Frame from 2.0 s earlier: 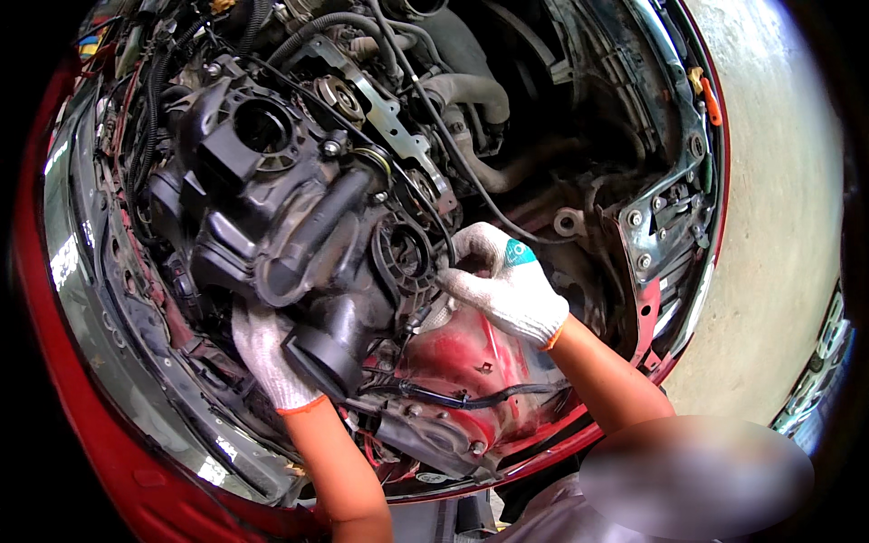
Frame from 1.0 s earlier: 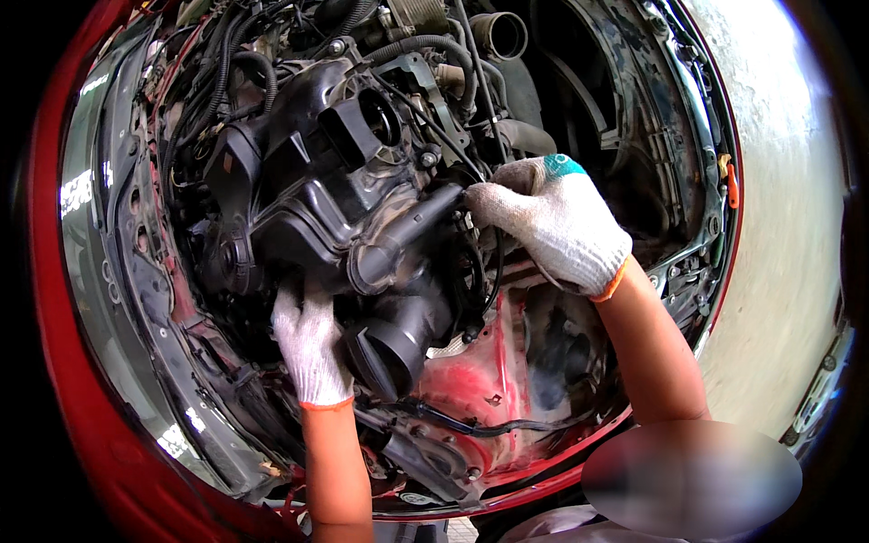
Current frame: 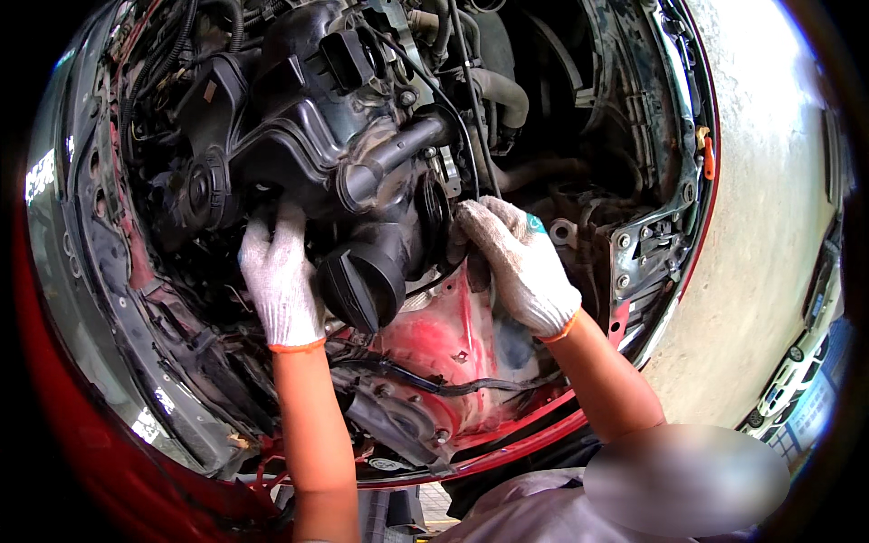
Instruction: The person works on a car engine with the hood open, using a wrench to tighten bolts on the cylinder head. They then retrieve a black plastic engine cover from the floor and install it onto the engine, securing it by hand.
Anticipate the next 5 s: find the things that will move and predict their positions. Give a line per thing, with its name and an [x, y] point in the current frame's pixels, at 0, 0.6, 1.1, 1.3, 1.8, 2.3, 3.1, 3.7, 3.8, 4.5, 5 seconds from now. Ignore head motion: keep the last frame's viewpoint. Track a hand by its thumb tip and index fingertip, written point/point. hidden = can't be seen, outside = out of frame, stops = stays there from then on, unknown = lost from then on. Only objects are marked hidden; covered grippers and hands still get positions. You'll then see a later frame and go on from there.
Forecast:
black plastic engine valve cover: [285, 156] [282, 149] [277, 151] [273, 149] [269, 158] [270, 160] [273, 161] [260, 171] [257, 175] [276, 168] [267, 180]
thin black cable: [468, 147] [443, 125] [434, 113] [423, 101] [419, 112] [434, 170] [316, 142] [408, 123] stops
left hand: [285, 198]/[286, 180] [297, 205]/[292, 188] [307, 206]/[303, 185] [310, 200]/[308, 182] [309, 199]/[310, 188] [301, 189]/[306, 182] [316, 191]/[318, 180] [359, 163]/[344, 179] [349, 173]/[335, 192] [200, 245]/[162, 242] [192, 245]/[171, 238]
right hand: [465, 209]/[454, 234] [415, 74]/[405, 76] outside/[384, 12] [348, 0]/[362, 5] [390, 13]/[363, 20] [439, 270]/[434, 274] [287, 55]/[312, 53] [433, 123]/[409, 89] [449, 167]/[414, 115] [410, 245]/[447, 180] [440, 216]/[466, 165]

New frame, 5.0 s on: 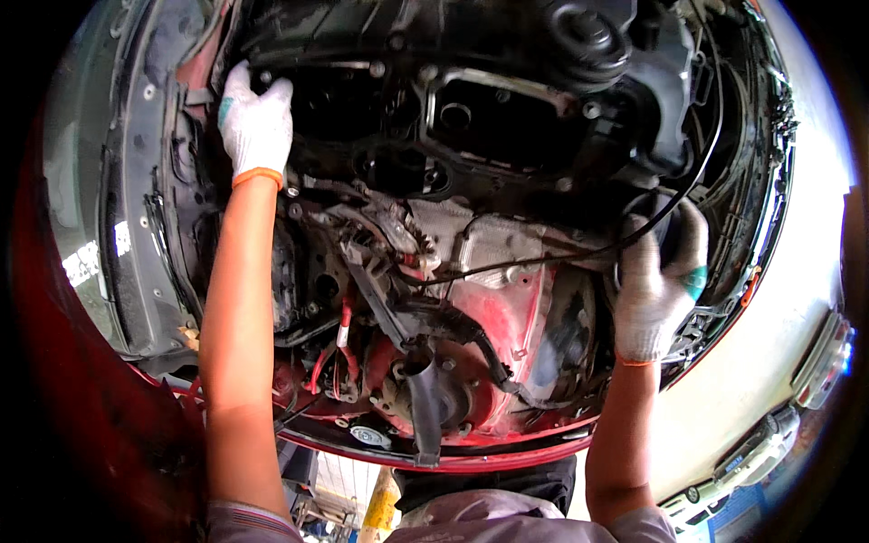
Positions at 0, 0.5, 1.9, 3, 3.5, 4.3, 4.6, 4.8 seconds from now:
black plastic engine valve cover: [475, 68] [483, 75] [483, 92] [459, 71] [427, 96] [430, 113] [434, 87] [441, 76]
left hand: [281, 78]/[255, 58] [289, 76]/[260, 58] [270, 86]/[244, 69] [260, 97]/[237, 80] [293, 135]/[244, 105] [297, 173]/[272, 136] [297, 184]/[284, 186] [299, 177]/[287, 175]
right hand: [631, 224]/[662, 198] [606, 223]/[644, 196] [585, 224]/[631, 200] [557, 251]/[601, 212] [610, 279]/[655, 240] [345, 61]/[325, 5] [343, 53]/[305, 1] [364, 51]/[298, 3]

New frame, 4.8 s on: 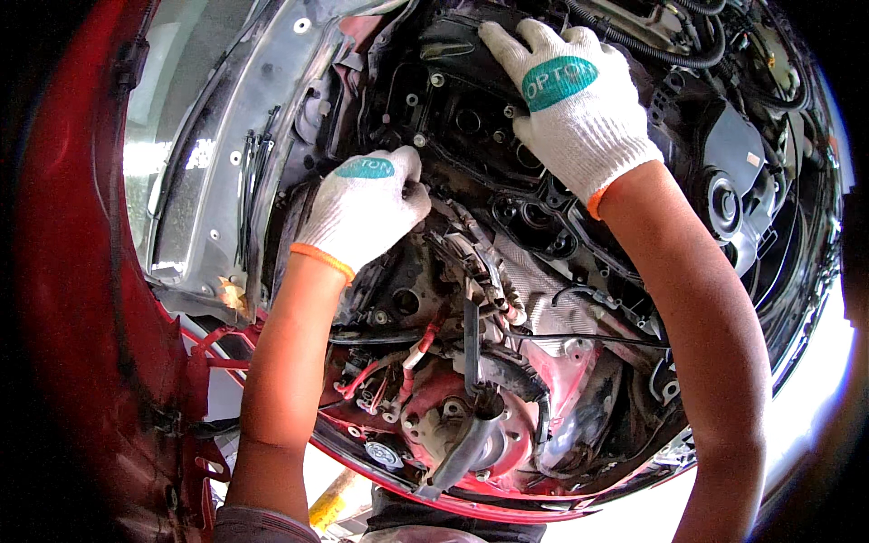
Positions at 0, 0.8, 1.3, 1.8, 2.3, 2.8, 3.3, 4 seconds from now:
black plastic engine valve cover: [597, 156] [594, 159] [586, 180] [588, 172] [590, 170] [586, 151] [620, 169] [626, 160]
left hand: [418, 189]/[403, 181] [435, 190]/[423, 168] [398, 156]/[407, 143] [423, 153]/[435, 135] [415, 148]/[426, 136] [410, 139]/[418, 129] [398, 143]/[408, 134] [505, 14]/outside
right hand: [533, 98]/[493, 21] [535, 80]/[499, 27] [518, 86]/[483, 41] [539, 95]/[511, 49] [680, 178]/[698, 134] [675, 220]/[689, 185] [696, 316]/[725, 291] [699, 268]/[740, 246]

